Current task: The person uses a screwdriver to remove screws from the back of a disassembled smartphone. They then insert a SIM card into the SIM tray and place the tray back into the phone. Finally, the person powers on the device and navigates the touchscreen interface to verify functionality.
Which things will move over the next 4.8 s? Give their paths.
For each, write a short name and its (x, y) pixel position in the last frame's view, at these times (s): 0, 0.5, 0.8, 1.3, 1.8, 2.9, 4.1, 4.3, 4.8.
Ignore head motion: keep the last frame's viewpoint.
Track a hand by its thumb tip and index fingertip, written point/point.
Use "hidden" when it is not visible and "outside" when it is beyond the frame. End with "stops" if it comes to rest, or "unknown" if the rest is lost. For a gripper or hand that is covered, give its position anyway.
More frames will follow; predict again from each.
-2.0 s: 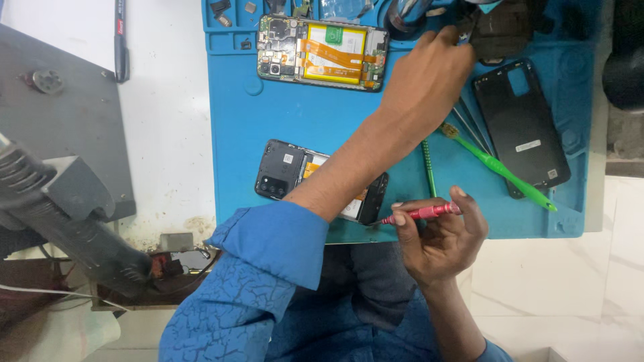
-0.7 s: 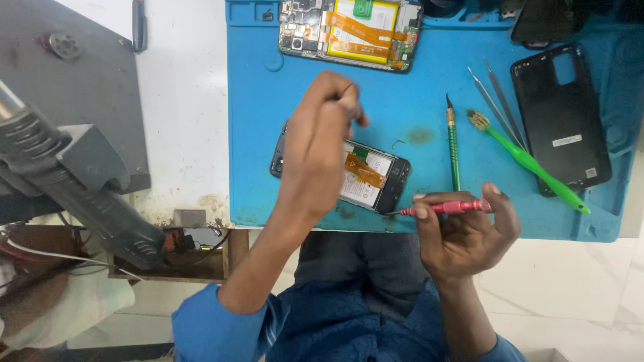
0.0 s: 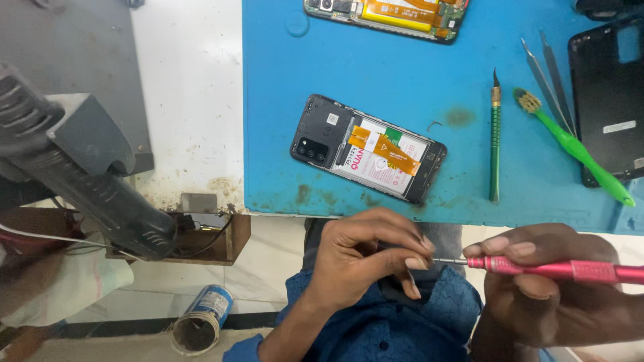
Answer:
red precision screwdriver: (558, 269) (546, 281) (544, 271) (516, 277) (501, 213) (440, 223) (443, 223) (524, 217) hidden
left hand: (415, 257)/(419, 250) (423, 263)/(429, 252) (420, 258)/(428, 249) (411, 248)/(420, 241) (391, 223)/(385, 183) (382, 211)/(379, 181) (375, 209)/(375, 181) (377, 208)/(377, 181) (376, 210)/(376, 186)
right hand: (542, 267)/(533, 252) (507, 273)/(504, 258) (518, 279)/(506, 274) (484, 281)/(495, 254) (480, 208)/(578, 210) (420, 221)/(459, 208) (436, 220)/(491, 219) (517, 204)/(591, 211) outside

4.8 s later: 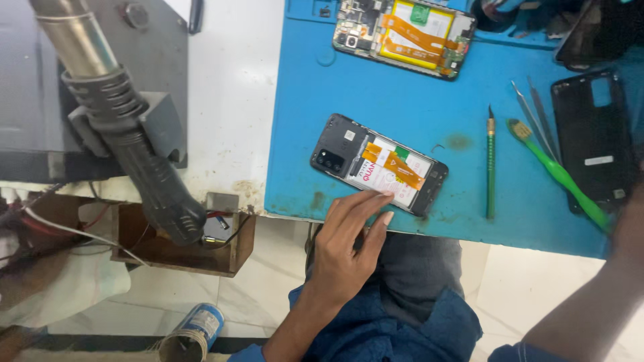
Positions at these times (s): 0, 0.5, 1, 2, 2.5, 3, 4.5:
black smartphone with cracked screen: (379, 165) (374, 165) (426, 164) (415, 238) (418, 234) (422, 233) (467, 220)
black SIM tray: hidden hidden hidden hidden (378, 194) (378, 194) (322, 122)
white SIM card: hidden hidden hidden hidden hidden (380, 193) (326, 123)
left hand: (384, 215)/(385, 193) (314, 180)/(310, 135) (315, 151)/(318, 108) (368, 210)/(372, 200) (369, 203)/(375, 193) (366, 192)/(371, 191) (353, 168)/(342, 147)
right hand: (636, 168)/(626, 160) (413, 212)/(431, 168) (447, 204)/(413, 144) (455, 241)/(410, 231) (457, 227)/(393, 213) (461, 225)/(399, 213) (515, 235)/(451, 193)

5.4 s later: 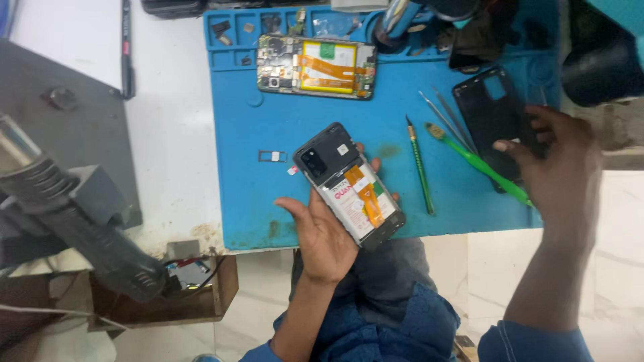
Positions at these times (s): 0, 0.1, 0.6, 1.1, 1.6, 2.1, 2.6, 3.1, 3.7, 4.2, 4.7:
black smartphone with cracked screen: (349, 186) (350, 189) (355, 187) (355, 179) (385, 199) (380, 241) (362, 225) (335, 220) (330, 218) (321, 225) (353, 213)
black phone back cover: (498, 126) (503, 130) (393, 168) (356, 177) (391, 198) (384, 238) (366, 223) (338, 218) (333, 215) (324, 224) (357, 211)
left hand: (276, 202)/(334, 148) (279, 202)/(336, 150) (289, 206)/(347, 155) (324, 200)/(349, 164) (359, 219)/(357, 169) (343, 229)/(339, 210) (331, 231)/(329, 206) (316, 221)/(324, 205) (312, 223)/(317, 203) (311, 226)/(313, 219) (321, 229)/(319, 198)
right hand: (498, 147)/(536, 113) (513, 140)/(549, 107) (403, 193)/(410, 175) (349, 234)/(347, 193) (398, 243)/(408, 207) (434, 268)/(419, 235) (389, 236)/(384, 210) (347, 226)/(347, 205) (341, 225)/(340, 205) (323, 231)/(324, 218) (380, 224)/(381, 197)

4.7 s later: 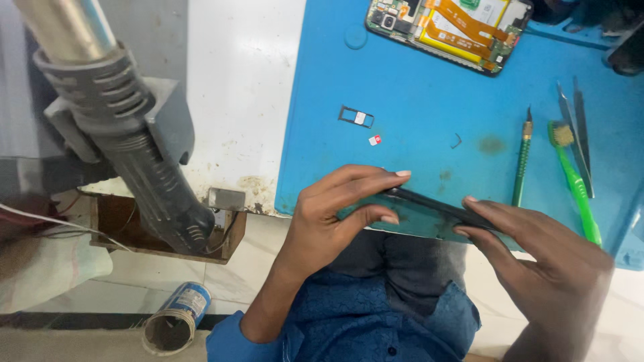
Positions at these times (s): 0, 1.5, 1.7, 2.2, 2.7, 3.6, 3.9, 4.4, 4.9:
black smartphone with cracked screen: (433, 206) (471, 231) (464, 244) (447, 228) (445, 215) (475, 205) (489, 208) (489, 210) (517, 280)
black phone back cover: (433, 203) (448, 221) (440, 230) (431, 215) (431, 206) (459, 199) (470, 202) (466, 201) (480, 256)
left hand: (384, 214)/(398, 178) (474, 288)/(482, 246) (449, 262)/(458, 243) (407, 242)/(400, 197) (408, 210)/(420, 196) (403, 201)/(416, 192) (406, 203)/(418, 190) (414, 205)/(417, 186) (477, 284)/(495, 271)
right hand: (459, 225)/(475, 196) (474, 243)/(511, 229) (456, 252)/(497, 234) (458, 234)/(480, 214) (449, 217)/(460, 199) (490, 207)/(522, 196) (523, 201)/(541, 203) (515, 210)/(536, 195) (474, 271)/(514, 260)

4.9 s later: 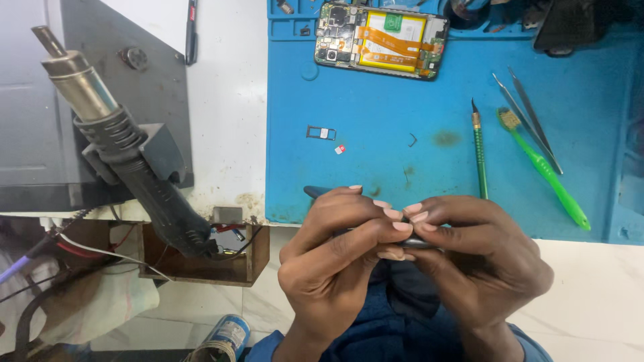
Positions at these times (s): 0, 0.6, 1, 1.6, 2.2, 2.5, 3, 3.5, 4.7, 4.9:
black smartphone with cracked screen: (397, 226) (383, 222) (392, 235) (409, 207) (422, 157) (406, 147) (404, 138) stops
black phone back cover: (397, 223) (384, 218) (393, 231) (409, 203) hidden hidden hidden hidden hidden hidden
black SIM tray: (321, 133) (321, 133) (321, 133) (321, 133) (314, 140) (316, 142) (317, 142) (377, 204) (399, 233) (405, 236)
white SIM card: (324, 133) (324, 133) (324, 133) (324, 133) (317, 141) (317, 142) hidden hidden (400, 235) (405, 240)
left hand: (396, 244)/(396, 228) (366, 234)/(362, 216) (390, 237)/(388, 234) (352, 214)/(341, 180) (316, 152)/(309, 120) (312, 148)/(309, 132) (312, 149)/(309, 135) (358, 209)/(358, 194) (380, 228)/(382, 212) (381, 231)/(383, 211)
right hand: (403, 239)/(430, 224) (394, 240)/(414, 209) (395, 243)/(420, 220) (412, 215)/(458, 174) (407, 135)/(434, 91) (396, 133)/(406, 104) (328, 144)/(331, 135) (403, 204)/(394, 197) (432, 239)/(422, 219) (424, 248)/(427, 222)

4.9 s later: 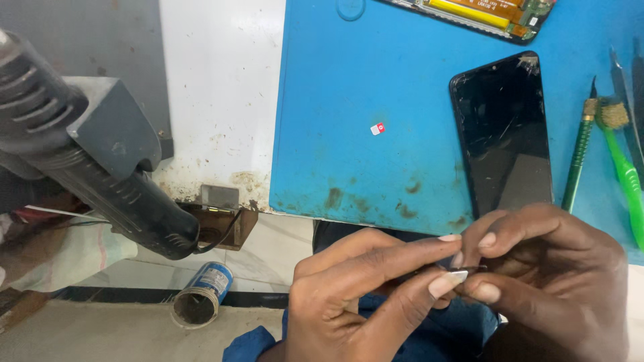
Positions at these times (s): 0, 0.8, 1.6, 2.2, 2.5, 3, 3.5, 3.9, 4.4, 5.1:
black SIM tray: (461, 271) (455, 290) (460, 295) (466, 295) (464, 293) (449, 269) (419, 241) (436, 248) (439, 261) (493, 206)
white SIM card: (459, 276) (462, 291) (464, 295) (467, 297) (465, 294) (452, 273) (452, 284) (458, 252) (477, 237) (509, 213)
red and white SIM card: (377, 128) (377, 128) (377, 128) (377, 128) (377, 128) (377, 128) (377, 128) (377, 128) (377, 128) (388, 139)
left hand: (441, 278)/(445, 245) (439, 285)/(421, 253) (438, 286)/(424, 255) (435, 285)/(427, 257) (433, 282)/(430, 255) (429, 272)/(429, 246) (404, 253)/(405, 221) (414, 256)/(415, 232) (422, 265)/(423, 243) (386, 145)/(380, 133)
right hand: (473, 276)/(483, 244) (486, 298)/(488, 258) (494, 301)/(489, 272) (498, 303)/(491, 273) (495, 301)/(490, 273) (467, 282)/(469, 252) (467, 283)/(468, 271) (472, 262)/(471, 234) (451, 247)/(453, 226) (512, 203)/(521, 192)

